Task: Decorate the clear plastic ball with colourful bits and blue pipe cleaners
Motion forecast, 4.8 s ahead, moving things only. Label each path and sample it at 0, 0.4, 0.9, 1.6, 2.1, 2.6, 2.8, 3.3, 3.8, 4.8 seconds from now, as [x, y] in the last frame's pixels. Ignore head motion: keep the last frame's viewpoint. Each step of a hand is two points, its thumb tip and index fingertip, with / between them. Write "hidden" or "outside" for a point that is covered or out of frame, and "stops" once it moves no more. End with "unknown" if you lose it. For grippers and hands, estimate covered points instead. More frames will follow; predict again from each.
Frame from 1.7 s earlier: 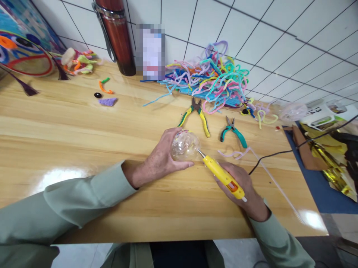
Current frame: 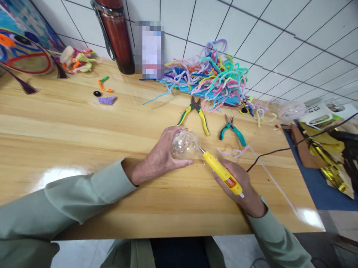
yellow hot glue gun: [222, 172] [221, 174] [220, 174] [221, 171] [221, 171] [223, 171] [221, 180] [217, 180] [217, 179] [268, 135]
right hand: [215, 172]/[212, 165] [215, 174]/[211, 165] [215, 173]/[211, 165] [217, 172]/[213, 166] [218, 172]/[213, 166] [218, 171]/[214, 165] [215, 176]/[211, 170] [212, 177]/[207, 170] [214, 178]/[208, 170] [267, 147]/[268, 137]

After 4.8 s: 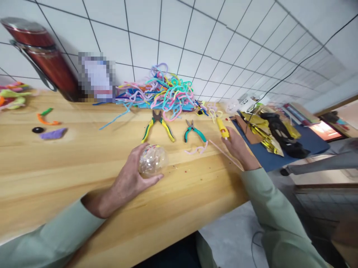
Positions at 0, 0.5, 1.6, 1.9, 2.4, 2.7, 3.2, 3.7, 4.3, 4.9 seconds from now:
clear plastic ball: [152, 161] [156, 161] [157, 163] [165, 176] [174, 179] [168, 171] [166, 153] [164, 159] [163, 165] [159, 164]
yellow hot glue gun: [222, 128] hidden [228, 134] stops
left hand: [159, 172]/[147, 143] [162, 176]/[152, 146] [165, 176]/[146, 148] [175, 192]/[149, 155] [182, 198]/[158, 159] [175, 190]/[157, 149] [172, 172]/[157, 136] [173, 177]/[158, 143] [171, 177]/[159, 149] [172, 186]/[155, 146]

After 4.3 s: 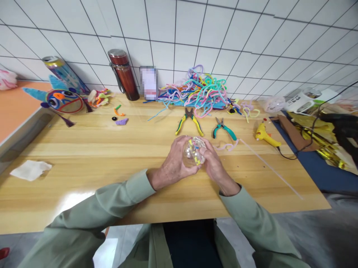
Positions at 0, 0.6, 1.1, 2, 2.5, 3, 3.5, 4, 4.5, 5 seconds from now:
clear plastic ball: [194, 153] [191, 151] [192, 151] [191, 148] [190, 150] [189, 151] [196, 152] [193, 152] [188, 160] [189, 162]
left hand: [199, 164]/[193, 138] [201, 171]/[188, 136] [200, 169]/[190, 136] [193, 154]/[190, 139] [193, 149]/[192, 141] [192, 151]/[192, 142] [192, 161]/[194, 136] [194, 172]/[188, 138] [193, 177]/[195, 147] [189, 187]/[193, 148]
right hand: [199, 147]/[195, 139] [198, 147]/[194, 138] [200, 146]/[196, 139] [184, 165]/[199, 135] [180, 165]/[195, 137] [183, 160]/[194, 137] [189, 167]/[205, 136] [188, 169]/[199, 138] [187, 175]/[191, 145] [187, 181]/[191, 144]

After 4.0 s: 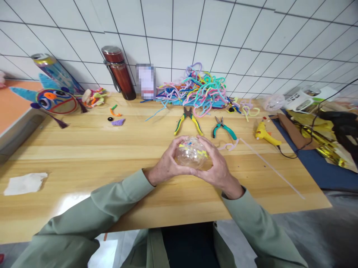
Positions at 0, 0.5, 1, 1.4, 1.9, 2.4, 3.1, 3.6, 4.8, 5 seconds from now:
clear plastic ball: [192, 153] [187, 161] [188, 164] [185, 161] [185, 156] [183, 155] [184, 152] stops
yellow hot glue gun: [266, 135] [266, 135] [266, 135] [266, 135] [262, 130] [239, 153] [217, 163] [225, 148] [219, 155] [218, 155]
left hand: [194, 174]/[187, 139] [193, 180]/[194, 148] [188, 190]/[193, 149] [187, 174]/[191, 148] [187, 168]/[187, 145] [187, 169]/[183, 139] [188, 168]/[182, 138] [188, 166]/[183, 138] [191, 168]/[187, 138] [192, 169]/[187, 139]
right hand: [188, 171]/[198, 139] [186, 177]/[190, 145] [187, 183]/[190, 144] [225, 148]/[224, 133] [267, 138]/[266, 132] [229, 156]/[227, 148] [213, 165]/[207, 158] [219, 157]/[213, 157] [213, 163]/[211, 164] [212, 164]/[210, 165]

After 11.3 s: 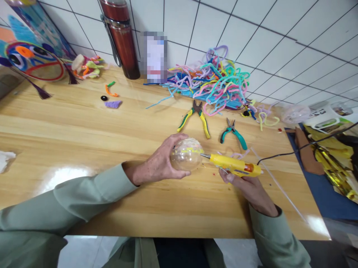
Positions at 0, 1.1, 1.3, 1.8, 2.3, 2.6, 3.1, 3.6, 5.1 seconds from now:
right hand: [224, 172]/[222, 175] [223, 173]/[219, 175] [222, 174]/[216, 173] [222, 174]/[216, 173] [222, 173]/[217, 172] [221, 174]/[216, 173] [221, 173]/[218, 175] [221, 172]/[218, 173] [220, 172]/[215, 172]

